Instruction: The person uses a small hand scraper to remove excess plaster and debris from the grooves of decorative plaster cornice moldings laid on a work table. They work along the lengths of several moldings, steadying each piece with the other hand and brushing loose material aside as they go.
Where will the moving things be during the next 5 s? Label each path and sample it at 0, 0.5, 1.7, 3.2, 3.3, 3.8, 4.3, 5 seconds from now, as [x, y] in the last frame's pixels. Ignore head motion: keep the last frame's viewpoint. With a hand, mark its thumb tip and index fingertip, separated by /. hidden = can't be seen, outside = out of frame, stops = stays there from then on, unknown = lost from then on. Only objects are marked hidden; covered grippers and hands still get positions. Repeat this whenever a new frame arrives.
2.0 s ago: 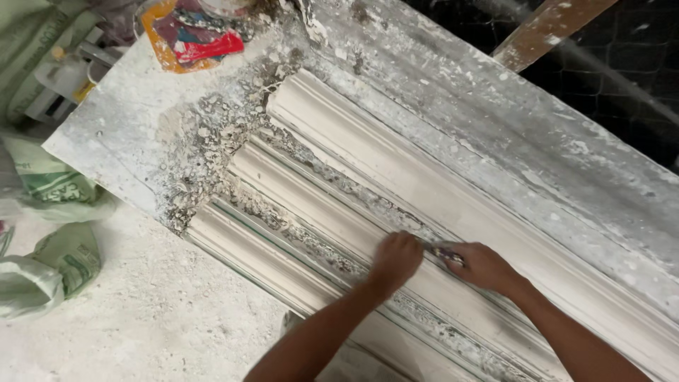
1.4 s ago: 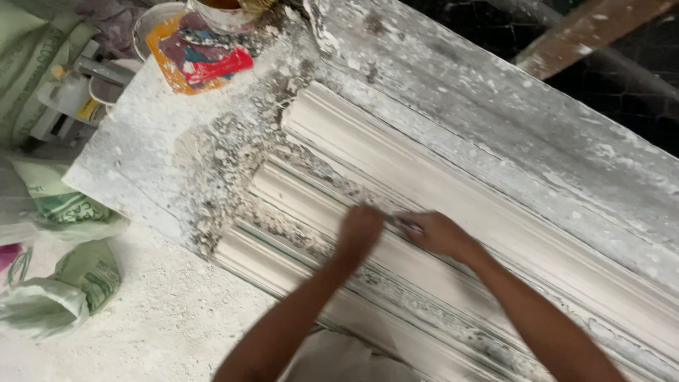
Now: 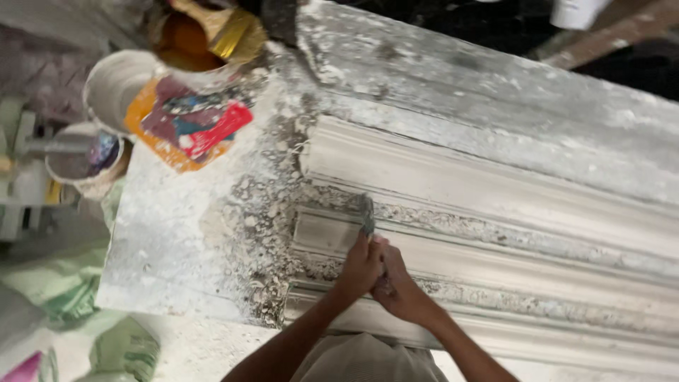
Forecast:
small metal hand scraper: [368, 225] [397, 228] [552, 252] outside [677, 273] outside outside outside
left hand: [380, 238]/[378, 228] [371, 227]/[392, 219] [540, 250]/[544, 247] [677, 266]/outside [663, 263]/[675, 266] outside outside outside
right hand: [373, 288]/[377, 240] [514, 299]/[538, 288] [491, 295]/[520, 291] [635, 330]/[646, 316] [655, 343]/[660, 331] outside outside outside

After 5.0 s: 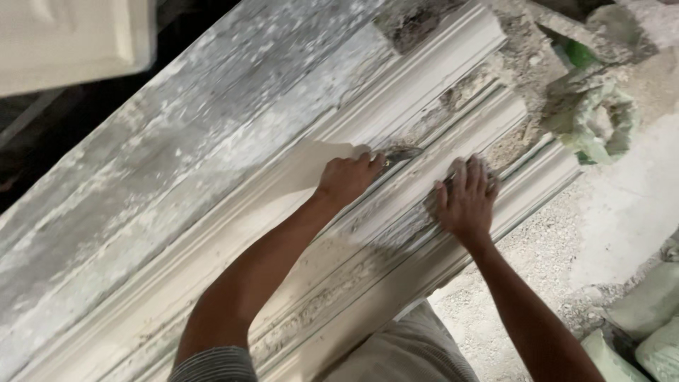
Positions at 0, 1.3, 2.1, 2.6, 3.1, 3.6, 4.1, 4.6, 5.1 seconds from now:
small metal hand scraper: [386, 155] [350, 237] outside outside outside outside outside outside outside
left hand: [361, 174]/[375, 154] [350, 257]/[341, 235] outside outside outside outside outside outside outside
right hand: [442, 181]/[465, 157] [439, 177]/[455, 154] outside outside outside outside outside outside outside

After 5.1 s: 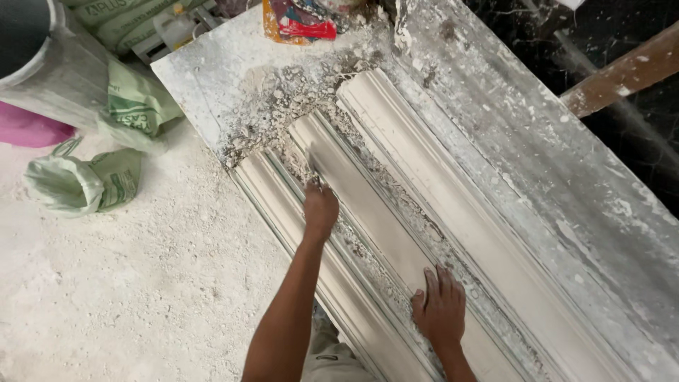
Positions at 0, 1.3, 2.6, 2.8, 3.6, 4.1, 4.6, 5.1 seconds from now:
small metal hand scraper: [315, 173] [322, 217] [453, 368] outside outside outside outside outside
left hand: [320, 160]/[306, 154] [314, 223]/[321, 207] [425, 366]/[432, 362] outside outside outside outside outside
right hand: [421, 290]/[429, 270] outside outside outside outside outside outside outside

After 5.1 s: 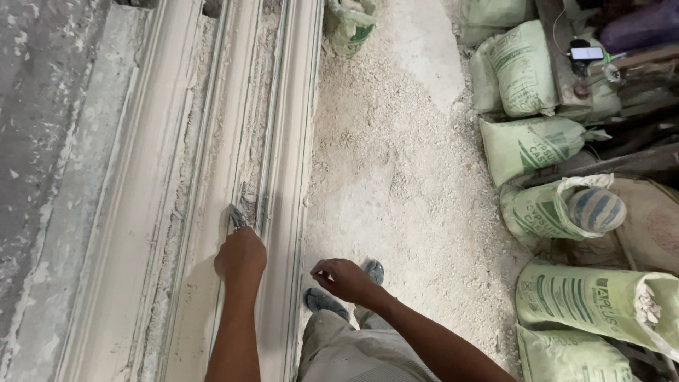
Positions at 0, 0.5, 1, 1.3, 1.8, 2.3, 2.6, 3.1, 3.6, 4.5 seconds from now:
small metal hand scraper: [239, 222] [235, 277] [243, 199] [236, 236] [238, 218] [243, 196] [246, 187] [246, 194] [235, 207] [246, 189]
left hand: [249, 241]/[250, 245] [252, 305]/[244, 289] [260, 223]/[252, 217] [251, 262]/[244, 250] [249, 244]/[247, 238] [254, 215]/[253, 210] [259, 208]/[254, 202] [259, 214]/[253, 207] [250, 226]/[244, 216] [262, 199]/[256, 197]
right hand: [315, 277]/[316, 275] [297, 259]/[291, 244] [295, 216]/[285, 195] [290, 172]/[282, 138] [290, 177]/[282, 139] [294, 175]/[286, 137] [294, 175]/[285, 136] [293, 175]/[284, 137] [291, 150]/[288, 136] [283, 117]/[278, 90]

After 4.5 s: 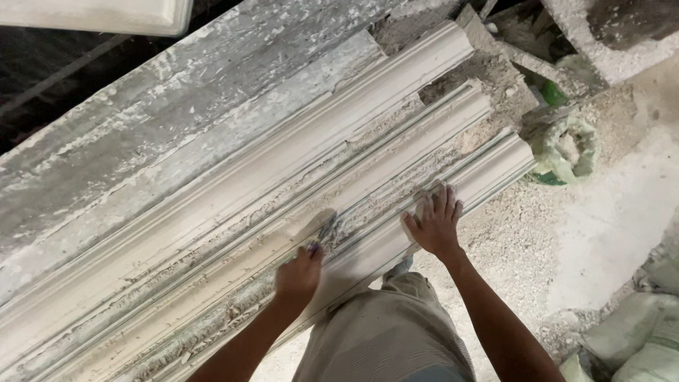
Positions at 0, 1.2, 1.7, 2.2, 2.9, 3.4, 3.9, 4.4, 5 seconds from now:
small metal hand scraper: [321, 236] [341, 229] [371, 204] [364, 205] [382, 196] [367, 211] [363, 213] [404, 178] [447, 152]
left hand: [323, 257]/[323, 248] [331, 247]/[339, 232] [365, 218]/[368, 210] [342, 226]/[350, 213] [365, 217]/[374, 202] [356, 231]/[364, 214] [355, 230]/[357, 212] [406, 191]/[402, 189] [447, 172]/[442, 169]
right hand: [404, 214]/[425, 187] [404, 213]/[426, 190] [401, 215]/[428, 188] [402, 217]/[423, 194] [445, 186]/[460, 164] [442, 189]/[459, 167] [442, 187]/[458, 166] [469, 162]/[480, 140] [467, 165]/[485, 143]

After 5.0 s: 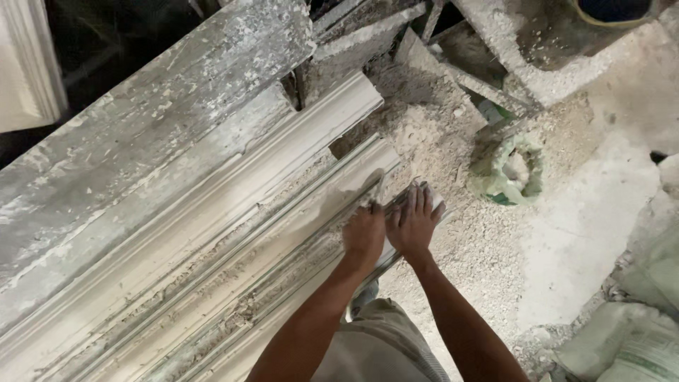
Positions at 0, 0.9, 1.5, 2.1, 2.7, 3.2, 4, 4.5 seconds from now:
small metal hand scraper: [375, 196] [317, 253] outside outside outside outside outside outside
left hand: [375, 218]/[372, 214] [320, 281]/[311, 254] outside outside outside outside outside outside
right hand: [396, 207]/[413, 185] [403, 197]/[413, 173] outside outside outside outside outside outside

